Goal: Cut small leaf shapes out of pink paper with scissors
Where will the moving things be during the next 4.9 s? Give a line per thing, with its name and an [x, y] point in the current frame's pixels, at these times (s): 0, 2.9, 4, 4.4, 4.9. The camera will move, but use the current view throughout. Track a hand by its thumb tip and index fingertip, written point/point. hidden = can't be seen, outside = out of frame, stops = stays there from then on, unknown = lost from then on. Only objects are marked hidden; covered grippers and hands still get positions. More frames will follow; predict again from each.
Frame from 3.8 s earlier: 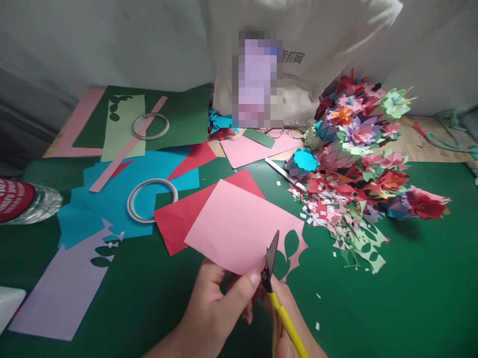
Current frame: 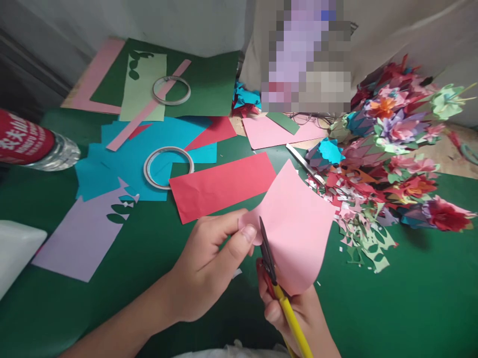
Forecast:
yellow and red handled scissors: [274, 281] [272, 282] [293, 298] [302, 301] [337, 283]
pink paper sheet with leaf cutouts: [294, 225] [278, 299] [284, 263] [284, 263] [260, 213]
larger pink paper leaf: hidden [252, 248] [226, 263] [218, 257] [218, 257]
left hand: [253, 226]/[252, 257] [250, 231]/[222, 262] [231, 250]/[218, 278] [220, 240]/[219, 231] [236, 222]/[245, 218]
right hand: [264, 305]/[254, 281] [250, 305]/[255, 301] [287, 334]/[297, 327] [288, 326]/[304, 330] [349, 312]/[318, 308]

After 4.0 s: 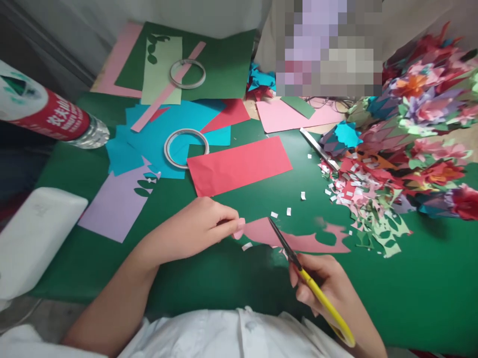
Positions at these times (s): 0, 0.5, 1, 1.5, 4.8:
yellow and red handled scissors: [299, 266] [307, 271] [343, 255] hidden [346, 272]
pink paper sheet with leaf cutouts: [291, 238] [291, 238] [271, 191] [291, 236] [279, 222]
left hand: [243, 221]/[231, 245] [232, 214]/[231, 207] [248, 196]/[257, 194] [259, 220]/[288, 220] [287, 243]/[276, 286]
right hand: [293, 291]/[301, 293] [293, 288]/[308, 296] [353, 277]/[322, 277] unknown

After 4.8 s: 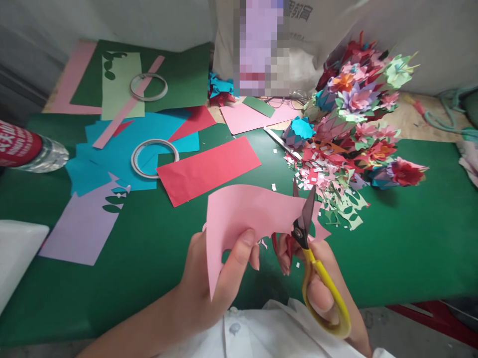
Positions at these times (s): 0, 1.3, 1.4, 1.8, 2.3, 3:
yellow and red handled scissors: [305, 247] [280, 246] [279, 247] [278, 248] [281, 245] [277, 251]
pink paper sheet with leaf cutouts: [250, 215] [210, 188] [209, 186] [210, 184] [224, 184] [234, 186]
left hand: [251, 231]/[248, 272] [222, 209]/[199, 230] [222, 210]/[206, 224] [216, 209]/[208, 222] [237, 218]/[228, 228] [226, 208]/[221, 219]
right hand: [321, 315]/[282, 265] [295, 292]/[289, 269] [293, 291]/[287, 269] [290, 288]/[289, 270] [295, 284]/[285, 269] [289, 292]/[284, 274]

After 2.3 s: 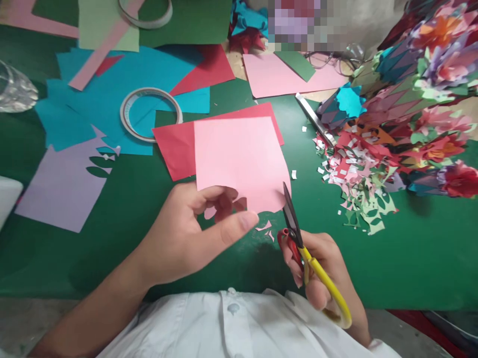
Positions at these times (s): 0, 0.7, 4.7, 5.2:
pink paper sheet with leaf cutouts: [240, 162] [253, 167] [238, 178] [254, 178]
left hand: [253, 211]/[238, 220] [239, 195]/[231, 208] [243, 204]/[239, 235] [250, 215]/[246, 247]
right hand: [330, 319]/[296, 272] [319, 327]/[294, 277] unknown

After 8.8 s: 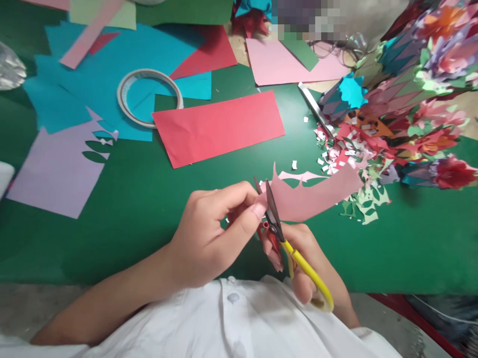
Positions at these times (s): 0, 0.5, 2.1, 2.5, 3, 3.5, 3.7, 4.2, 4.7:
yellow and red handled scissors: [282, 241] [282, 243] [282, 225] [284, 226] [286, 242] [335, 223] [360, 213] [393, 214] [366, 218]
pink paper sheet with leaf cutouts: [308, 196] [282, 185] [282, 185] [282, 185] [285, 188] [286, 175] [309, 176] [308, 222] [284, 229]
left hand: [260, 206]/[257, 233] [252, 200]/[243, 232] [206, 182]/[195, 192] [259, 205]/[263, 187] [255, 198]/[255, 213] [263, 193]/[263, 206] [277, 203]/[275, 221] [290, 232]/[294, 212] [293, 247]/[284, 268]
right hand: [314, 310]/[273, 262] [307, 308]/[278, 263] [286, 260]/[278, 248] [292, 265]/[277, 249] [323, 303]/[274, 261] unknown

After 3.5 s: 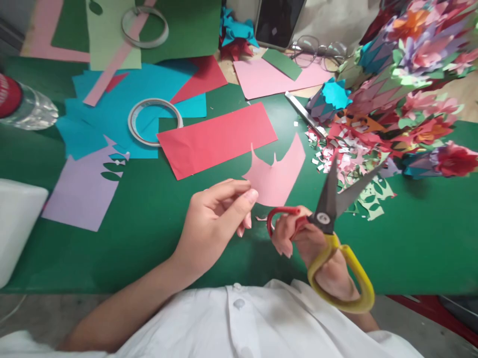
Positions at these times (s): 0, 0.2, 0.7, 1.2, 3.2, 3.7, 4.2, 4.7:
yellow and red handled scissors: [327, 218] [350, 206] [383, 205] [357, 211] hidden [302, 237] [301, 234] [299, 235]
pink paper sheet with leaf cutouts: [276, 177] [298, 176] [306, 220] [282, 228] [235, 189] [233, 191] [229, 181] [228, 169]
left hand: [256, 195]/[257, 207] [270, 203]/[270, 220] [280, 228]/[287, 210] [290, 244]/[284, 266] [258, 207]/[256, 264] [261, 207]/[263, 263] [250, 203]/[251, 254] [240, 195]/[234, 241]

